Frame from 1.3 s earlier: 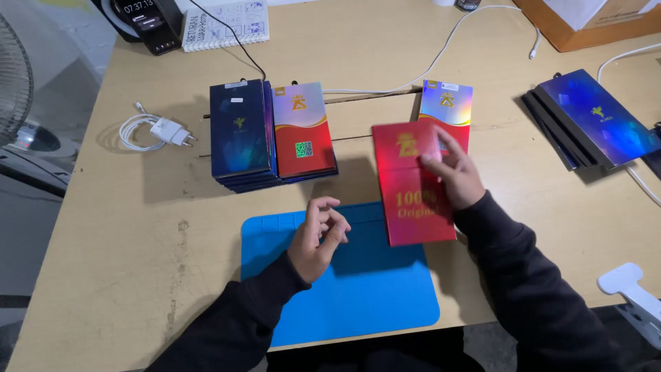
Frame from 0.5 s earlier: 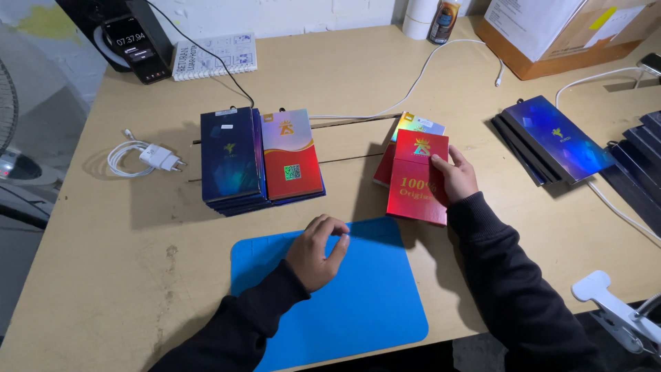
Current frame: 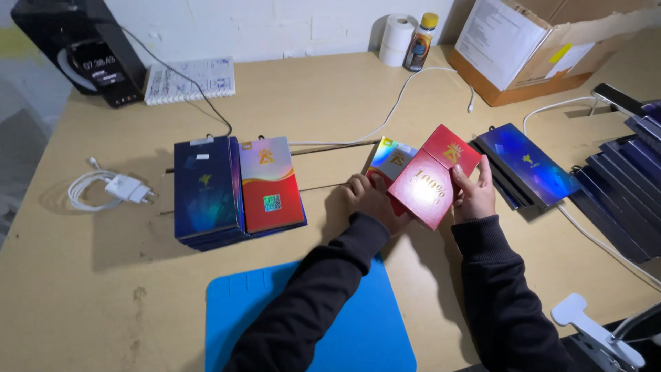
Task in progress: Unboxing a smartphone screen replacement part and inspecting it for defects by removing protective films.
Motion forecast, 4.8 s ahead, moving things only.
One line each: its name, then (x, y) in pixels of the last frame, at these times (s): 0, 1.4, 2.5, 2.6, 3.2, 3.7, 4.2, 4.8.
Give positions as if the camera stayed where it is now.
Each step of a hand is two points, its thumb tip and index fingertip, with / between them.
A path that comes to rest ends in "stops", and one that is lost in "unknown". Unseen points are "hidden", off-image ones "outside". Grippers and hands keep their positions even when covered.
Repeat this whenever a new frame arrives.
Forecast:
red '100% Original' flap box: (435, 176) (399, 183) (392, 196) (391, 195) (384, 200) (366, 207) (358, 213) hidden
red and silver holographic sleeve with white label: (388, 170) (308, 270) (297, 267) (300, 270) (320, 270) (322, 270) (328, 271) (336, 290)
left hand: (411, 215)/(373, 178) (309, 312)/(289, 242) (291, 309)/(272, 238) (293, 314)/(276, 240) (308, 314)/(287, 246) (312, 307)/(285, 245) (324, 304)/(289, 238) (310, 288)/(298, 246)
right hand: (456, 166)/(486, 156) (419, 182)/(455, 174) (413, 192)/(437, 168) (413, 192)/(437, 169) (397, 202)/(424, 179) (375, 227)/(394, 201) (346, 258)/(368, 221) (363, 239)/(371, 205)

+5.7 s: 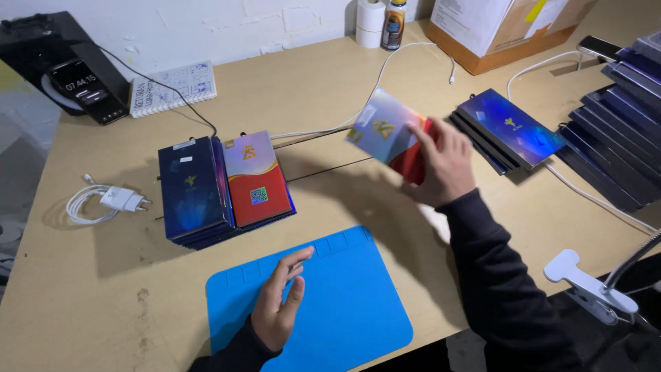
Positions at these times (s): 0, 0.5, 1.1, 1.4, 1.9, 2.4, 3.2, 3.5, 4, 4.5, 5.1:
red and silver holographic sleeve with white label: (395, 136) (501, 110) (455, 145) stops
red and silver holographic sleeve: (254, 178) (254, 178) (254, 178) (260, 183) (291, 219) (307, 262) (311, 255) (314, 240) (307, 246) (328, 199) (329, 203)
left hand: (301, 276)/(311, 250) (307, 277)/(314, 258) (308, 281)/(310, 272) (300, 275)/(300, 264) (244, 250)/(255, 235) (282, 269)/(280, 235) (285, 264)/(285, 242) (287, 259)/(281, 233) (281, 257)/(278, 235) (279, 252)/(284, 247) (280, 242)/(288, 257)
right hand: (401, 185)/(413, 124) (507, 132)/(500, 123) (310, 224)/(295, 208) (292, 224)/(282, 206) (322, 248)/(310, 242) (334, 225)/(327, 187) (339, 201)/(346, 209) (342, 212)/(351, 188) (336, 218)/(344, 207) (374, 170)/(382, 171) (373, 161)/(380, 164)

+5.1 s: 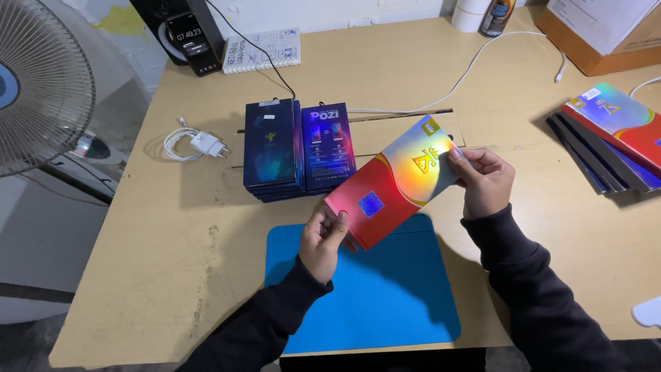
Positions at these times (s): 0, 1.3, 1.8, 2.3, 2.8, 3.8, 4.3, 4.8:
red and silver holographic sleeve: (398, 182) (389, 182) (436, 165) (521, 140) (423, 177) (465, 141) stops
red flap box with holographic back: (344, 227) (336, 225) (362, 217) (347, 199) (340, 185) (369, 209) (373, 221) (373, 220)
left hand: (345, 209)/(348, 225) (340, 212)/(337, 204) (346, 223)/(341, 216) (310, 214)/(312, 207) (314, 216)/(303, 197) (340, 235)/(354, 215) (373, 290)/(370, 230) (361, 256)/(344, 214)
right hand: (451, 150)/(457, 154) (441, 153)/(443, 164) (478, 139)/(480, 147) (558, 137)/(560, 148) (465, 148)/(469, 148) (438, 177)/(425, 165) (396, 216)/(407, 178) (397, 213)/(410, 181)

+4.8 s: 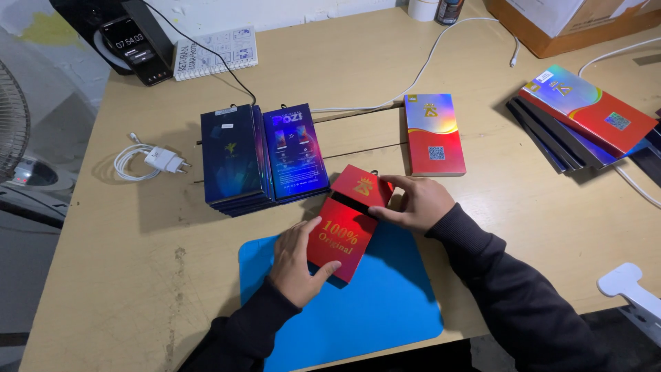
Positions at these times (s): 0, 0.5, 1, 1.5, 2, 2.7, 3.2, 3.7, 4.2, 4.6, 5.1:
red flap box with holographic back: (349, 223) (349, 226) (336, 240) (341, 238) (339, 240) (340, 240) (343, 239) (342, 240) (339, 256) (325, 272) (325, 272)
black cover card with logo: hidden (347, 223) (347, 223) (343, 222) (336, 226) (274, 228) (213, 260) stops
black smartphone replacement screen: hidden hidden hidden hidden hidden (347, 221) (347, 221) (348, 221) (353, 219) (343, 194) (320, 207)
clear protective film with gold logo: hidden hidden hidden hidden hidden (348, 216) (348, 216) (350, 216) (355, 215) (347, 192) (324, 205)
left hand: (340, 262)/(318, 220) (293, 235)/(313, 242) (311, 310)/(317, 248) (334, 287)/(325, 232) (343, 265)/(318, 212) (254, 229)/(248, 226) (343, 282)/(340, 237) (343, 283)/(334, 234) (348, 285)/(315, 218) (310, 250)/(316, 220) (286, 223)/(296, 209)
right hand: (373, 214)/(382, 179) (413, 159)/(421, 145) (370, 200)/(369, 190) (360, 203)/(373, 186) (364, 198)/(366, 197) (369, 204)/(369, 186) (365, 205)/(371, 185) (362, 197)/(374, 186) (380, 188)/(377, 180) (395, 189)/(389, 171) (365, 206)/(366, 202)

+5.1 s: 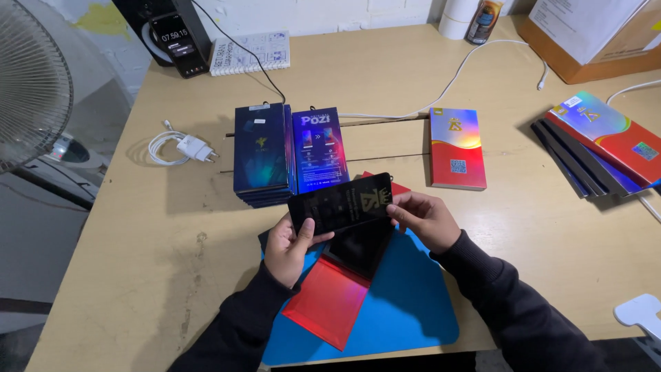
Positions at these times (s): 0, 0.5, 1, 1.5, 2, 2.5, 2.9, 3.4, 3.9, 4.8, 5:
black smartphone replacement screen: (342, 206) (349, 213) (351, 209) (331, 189) (338, 197) (333, 193) (350, 237) (359, 249) (357, 230) (341, 207) (340, 203)
clear protective film with gold logo: (346, 205) (352, 211) (352, 219) (349, 235) (360, 239) (353, 244) (353, 230) (359, 224) (361, 226) (342, 205) (342, 200)
left hand: (310, 217)/(320, 205) (340, 248)/(340, 219) (339, 243)/(335, 217) (330, 232)/(321, 202) (326, 241)/(321, 210) (322, 236)/(317, 202) (325, 243)/(334, 221) (316, 230)/(334, 224) (318, 225)/(337, 220) (310, 220)/(318, 201) (314, 222)/(321, 198)
right hand: (385, 210)/(386, 206) (399, 195)/(403, 193) (383, 242)/(383, 243) (411, 236)/(406, 233) (414, 221)/(412, 221) (400, 230)/(400, 234) (408, 209)/(410, 217) (412, 205)/(413, 212) (422, 203)/(420, 211) (362, 267)/(353, 247) (336, 280)/(316, 253)

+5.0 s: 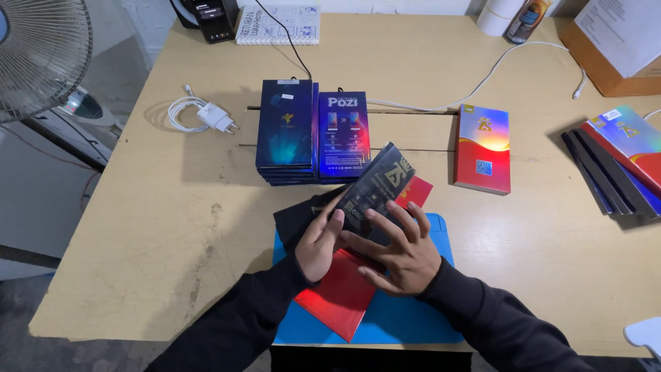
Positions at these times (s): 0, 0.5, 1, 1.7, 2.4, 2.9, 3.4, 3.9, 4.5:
black smartphone replacement screen: (370, 191) (378, 197) (388, 215) (374, 244) (384, 244) (386, 252) (385, 274) (383, 269) (386, 220)
clear protective film with gold logo: (372, 189) (380, 195) (389, 212) (375, 241) (385, 241) (387, 249) (387, 271) (385, 267) (389, 219)
left hand: (341, 208)/(349, 185) (342, 213)/(353, 192) (369, 248)/(369, 221) (353, 229)/(353, 246) (375, 239)/(382, 228) (373, 243)/(382, 239) (382, 262)/(398, 251) (378, 251)/(391, 243) (352, 229)/(380, 219)
right hand: (360, 269)/(342, 240) (416, 200)/(409, 175) (401, 214)/(402, 178) (392, 241)/(381, 225) (401, 223)/(396, 226) (437, 204)/(409, 225) (399, 224)/(420, 246) (405, 219)/(404, 238) (430, 202)/(405, 196)

